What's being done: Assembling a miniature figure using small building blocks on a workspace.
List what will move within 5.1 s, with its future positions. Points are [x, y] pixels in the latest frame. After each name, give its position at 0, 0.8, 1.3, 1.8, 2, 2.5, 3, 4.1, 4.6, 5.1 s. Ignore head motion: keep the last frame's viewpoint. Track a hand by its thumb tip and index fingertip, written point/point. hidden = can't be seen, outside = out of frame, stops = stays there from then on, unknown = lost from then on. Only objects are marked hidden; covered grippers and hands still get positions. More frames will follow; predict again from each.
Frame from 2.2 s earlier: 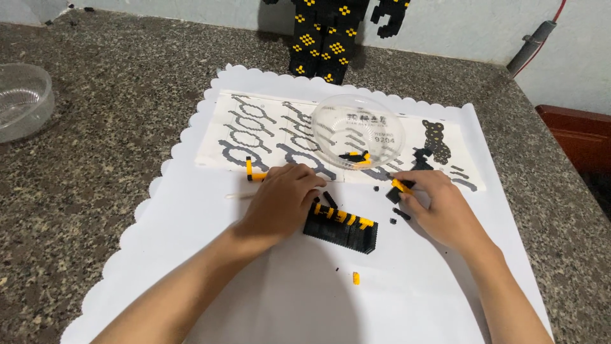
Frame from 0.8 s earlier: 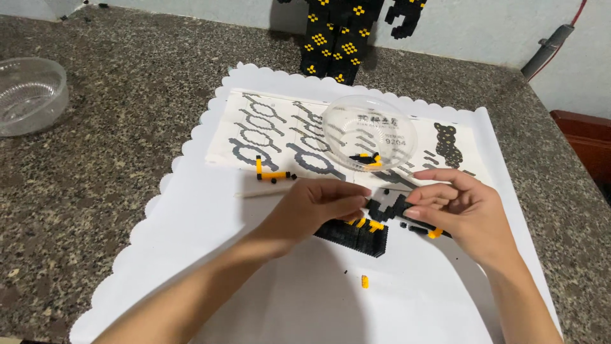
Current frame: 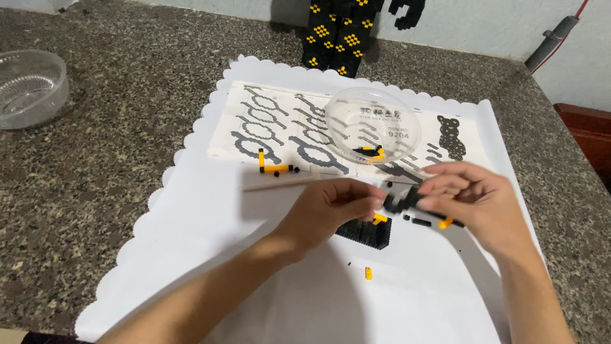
black block assembly with yellow lettering: [366, 231] [366, 231] [366, 231] [366, 231] [366, 231] [364, 215] [360, 216] [352, 214] stops
long black block strip with yellow band: [423, 207] [410, 211] [412, 215] [445, 196] [453, 205] stops
left hand: [376, 204]/[381, 196] [367, 200]/[375, 193] [373, 212]/[377, 205] [368, 217]/[382, 218] [372, 225]/[385, 222] [373, 234]/[378, 234] [371, 237]/[363, 245] [351, 238]/[361, 248] [356, 237]/[363, 242] [358, 238]/[366, 238]
right hand: [422, 207]/[421, 175] [405, 209]/[404, 182] [408, 214]/[407, 187] [442, 184]/[442, 174] [423, 191]/[423, 167] [382, 248]/[375, 223] [382, 249]/[382, 228] [386, 246]/[374, 217] [377, 241]/[369, 216] [367, 246]/[363, 207]

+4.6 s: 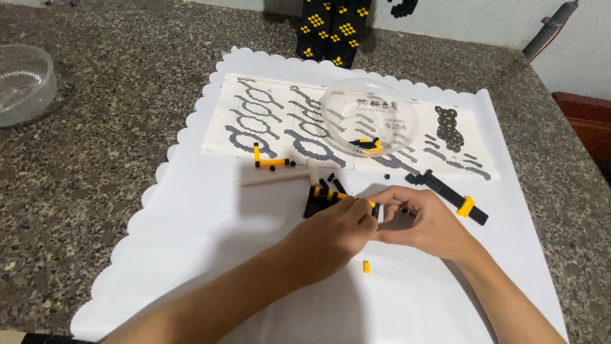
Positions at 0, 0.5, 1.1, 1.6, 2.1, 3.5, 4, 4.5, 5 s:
black block assembly with yellow lettering: [342, 206] [343, 206] [350, 206] [345, 207] [347, 210] [348, 209] [344, 208] [340, 212] [353, 213]
small white plastic hammer: [284, 177] [284, 177] [284, 177] [284, 177] [284, 177] [284, 177] [284, 177] [307, 178] [341, 223]
left hand: [353, 230]/[360, 235] [355, 231]/[363, 231] [359, 225]/[355, 226] [350, 228]/[361, 229] [346, 230]/[356, 229] [345, 227]/[350, 236] [349, 233]/[358, 234] [303, 180]/[299, 173] [352, 222]/[352, 230]

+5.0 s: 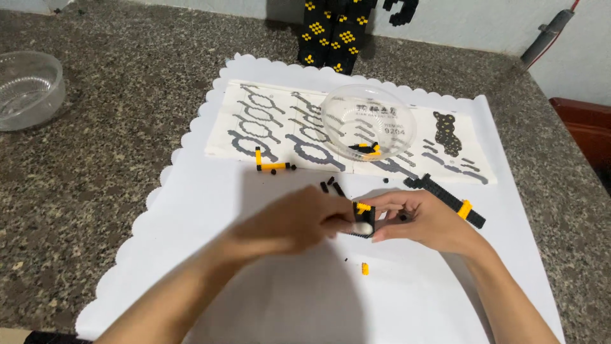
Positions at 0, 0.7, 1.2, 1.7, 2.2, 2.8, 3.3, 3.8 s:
small white plastic hammer: [340, 226] [346, 224] [354, 223] [342, 224] [350, 221] [302, 176] [300, 182] [281, 189]
left hand: [351, 225]/[351, 233] [356, 225]/[352, 237] [365, 229]/[364, 235] [357, 227]/[353, 236] [362, 225]/[361, 228] [299, 173]/[303, 168] [307, 184]/[307, 173] [288, 153]/[284, 155]

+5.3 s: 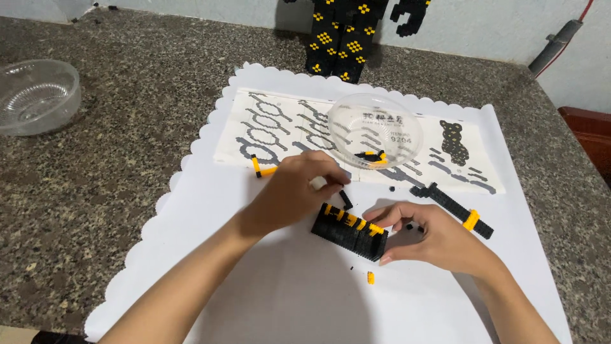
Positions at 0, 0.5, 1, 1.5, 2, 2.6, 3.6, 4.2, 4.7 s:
black block assembly with yellow lettering: [349, 232] [355, 246] stops
left hand: [339, 186]/[345, 180] [359, 223]/[363, 223] [352, 247]/[361, 249] [355, 251]/[361, 253] [353, 248]/[355, 253] [352, 245]/[354, 256] [345, 256]/[342, 262] [350, 248]/[360, 250] [349, 255]/[366, 253]
right hand: [373, 264]/[372, 228] [377, 276]/[364, 212] [366, 280]/[351, 226] [363, 277]/[343, 230] [366, 278]/[342, 226] [366, 277]/[341, 225] [363, 272]/[344, 224] [364, 271]/[341, 232] [362, 273]/[375, 265]

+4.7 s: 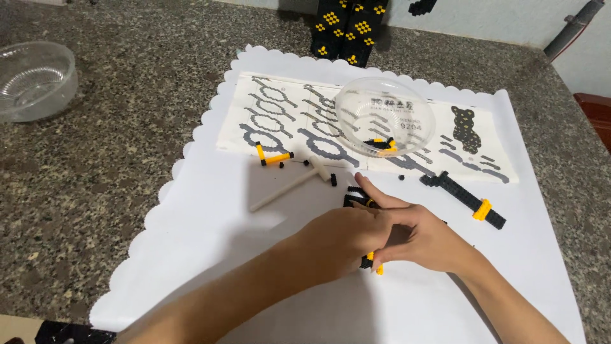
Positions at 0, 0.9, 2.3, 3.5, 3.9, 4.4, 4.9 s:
black block assembly with yellow lettering: [361, 233] [356, 233] [356, 238] [364, 204] [364, 203] [362, 211] [368, 221]
small white plastic hammer: [292, 184] [316, 182] [342, 220] [278, 177] stops
left hand: [356, 245]/[373, 242] [324, 183]/[318, 175] [360, 226]/[366, 228] [346, 189]/[346, 185] [345, 189]/[347, 187] [350, 220]/[359, 191] [359, 253]/[369, 182]
right hand: [371, 263]/[384, 256] [372, 267]/[350, 207] [371, 264]/[347, 209] [398, 195]/[380, 178] [383, 228]/[376, 176] [388, 221]/[380, 176] [387, 210]/[385, 179]

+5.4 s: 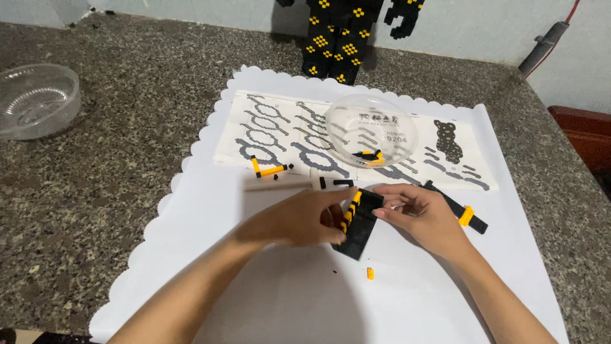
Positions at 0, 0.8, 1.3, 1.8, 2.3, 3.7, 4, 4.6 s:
left hand: [345, 237]/[359, 193] [333, 204]/[349, 188] [330, 184]/[336, 174] [313, 191]/[328, 184] [353, 225]/[361, 218] [353, 235]/[356, 234] [356, 234]/[354, 238] [349, 232]/[345, 241]
right hand: [376, 216]/[373, 190] [370, 244]/[366, 197] [377, 275]/[354, 204] [368, 273]/[354, 234] [372, 267]/[355, 192] [351, 273]/[359, 184] stops

